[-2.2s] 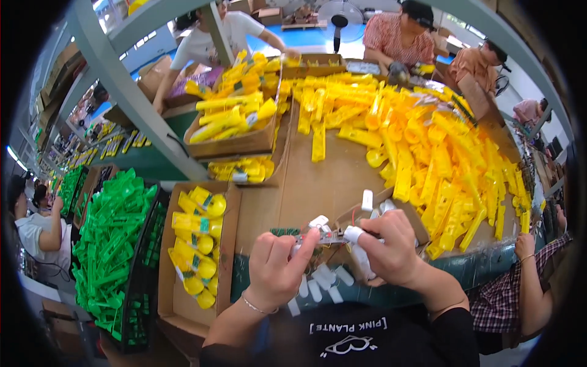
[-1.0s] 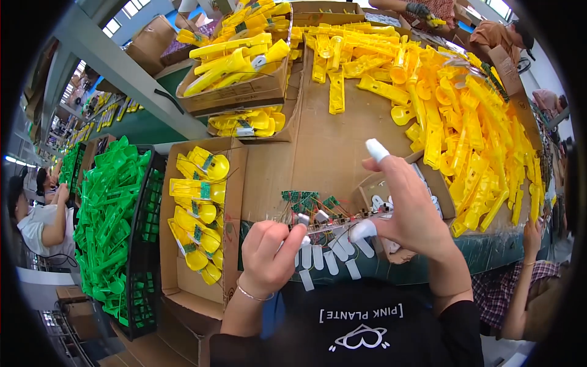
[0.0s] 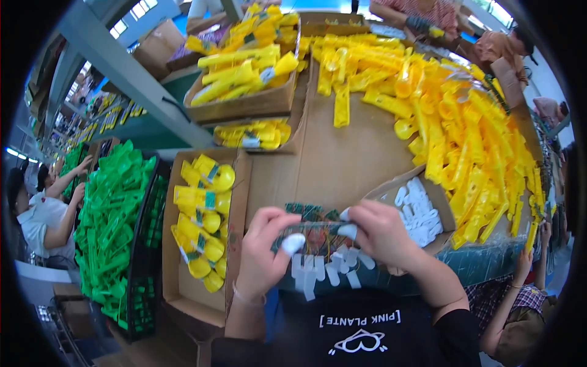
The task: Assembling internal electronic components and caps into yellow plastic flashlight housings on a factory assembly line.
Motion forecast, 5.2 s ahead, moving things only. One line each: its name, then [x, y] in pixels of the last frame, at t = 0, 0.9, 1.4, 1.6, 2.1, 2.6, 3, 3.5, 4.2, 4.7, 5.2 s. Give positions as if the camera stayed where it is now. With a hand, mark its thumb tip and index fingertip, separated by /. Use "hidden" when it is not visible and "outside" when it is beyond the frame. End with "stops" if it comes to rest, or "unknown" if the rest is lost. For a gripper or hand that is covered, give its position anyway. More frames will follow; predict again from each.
circuit board strip with wires and white tabs: [315, 228] [330, 220] [340, 222] [342, 226] [335, 222] [327, 224] hidden hidden hidden hidden hidden
circuit board strip with wires and white tabs: hidden hidden hidden hidden hidden hidden hidden hidden hidden [404, 126] [349, 221]
left hand: [292, 241]/[295, 221] [322, 223]/[322, 213] [314, 229]/[325, 218] [317, 236]/[332, 220] [322, 227]/[320, 224] [321, 228]/[321, 225] [306, 221]/[300, 205] [307, 213]/[308, 203] [312, 223]/[312, 215] [336, 218]/[334, 185] [316, 233]/[328, 218]
right hand: [358, 230]/[350, 221] [349, 225]/[346, 220] [365, 226]/[365, 214] [370, 226]/[364, 216] [360, 227]/[355, 220] [343, 231]/[343, 225] [423, 145]/[425, 134] [488, 92]/[488, 93] [519, 69]/[522, 64] [447, 149]/[452, 133] [388, 225]/[386, 215]

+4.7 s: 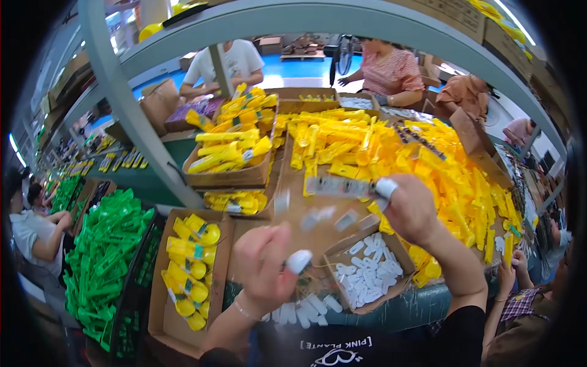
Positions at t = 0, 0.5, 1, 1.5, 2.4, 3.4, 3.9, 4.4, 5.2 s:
circuit board strip with wires and white tabs: [344, 187] [307, 262] [309, 281] [312, 288] [294, 288] [289, 277] [299, 265] [304, 264] [314, 278]
left hand: [293, 256]/[286, 230] [282, 272]/[290, 258] [292, 305]/[289, 296] [309, 301]/[310, 287] [276, 299]/[278, 269] [274, 285]/[279, 273] [292, 269]/[292, 258] [284, 270]/[289, 261] [311, 289]/[313, 276]
right hand: [384, 199]/[380, 186] [342, 264]/[335, 255] [344, 278]/[342, 268] [337, 289]/[338, 277] [329, 290]/[320, 284] [318, 281]/[305, 273] [313, 272]/[305, 262] [330, 260]/[323, 248] [331, 275]/[326, 270]

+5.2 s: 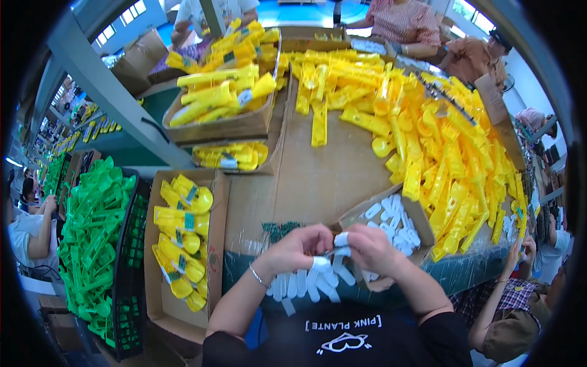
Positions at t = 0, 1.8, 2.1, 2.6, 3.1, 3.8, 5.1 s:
circuit board strip with wires and white tabs: [330, 250] [315, 249] [311, 240] [323, 239] [306, 235] hidden hidden
circuit board strip with wires and white tabs: [453, 101] [453, 101] [453, 101] [453, 101] [453, 101] [444, 95] [342, 256]
left hand: [327, 265]/[329, 248] [310, 269]/[310, 259] [298, 242]/[296, 237] [312, 247]/[312, 237] [299, 240]/[295, 240] [283, 234]/[275, 221] [312, 269]/[329, 244]
right hand: [349, 246]/[344, 242] [344, 267]/[349, 256] [327, 245]/[330, 237] [330, 242]/[332, 233] [316, 240]/[316, 231] [446, 104]/[451, 102] [368, 258]/[362, 251]

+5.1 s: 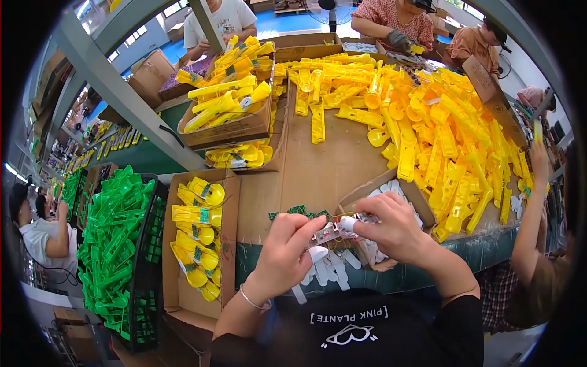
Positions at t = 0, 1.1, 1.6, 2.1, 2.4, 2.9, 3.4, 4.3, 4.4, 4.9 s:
circuit board strip with wires and white tabs: [334, 228] [308, 219] [315, 217] [318, 214] [324, 209] [324, 217] [323, 218] [326, 213] [341, 211] hidden
left hand: [310, 246]/[321, 218] [296, 223]/[297, 216] [308, 229]/[308, 213] [300, 222]/[305, 217] [302, 218]/[308, 203] [308, 224]/[312, 215] [309, 218]/[308, 210] [314, 217]/[312, 198] [329, 229]/[330, 206] [321, 242]/[323, 216]
right hand: [363, 234]/[356, 226] [337, 228]/[327, 215] [326, 224]/[326, 215] [343, 216]/[335, 201] [355, 218]/[349, 210] [352, 226]/[339, 215] [346, 224]/[340, 218] [339, 215]/[336, 198] [356, 199]/[357, 179] [402, 185]/[399, 174]

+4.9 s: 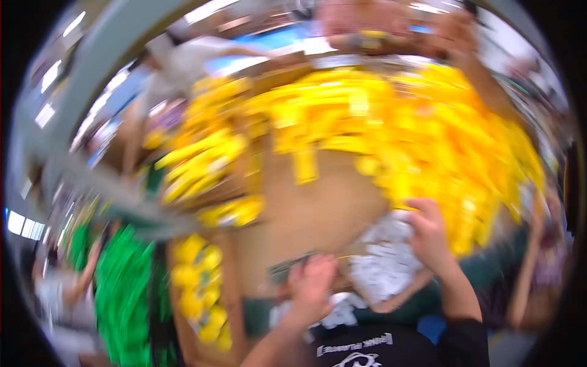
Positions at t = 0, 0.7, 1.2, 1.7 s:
circuit board strip with wires and white tabs: hidden [416, 82] [396, 163] [355, 268]
left hand: [335, 289]/[333, 265] [318, 288]/[317, 282] [327, 276]/[296, 256] [317, 284]/[328, 264]
right hand: [415, 224]/[412, 212] [415, 83]/[421, 81] [453, 172]/[446, 147] [403, 260]/[394, 257]

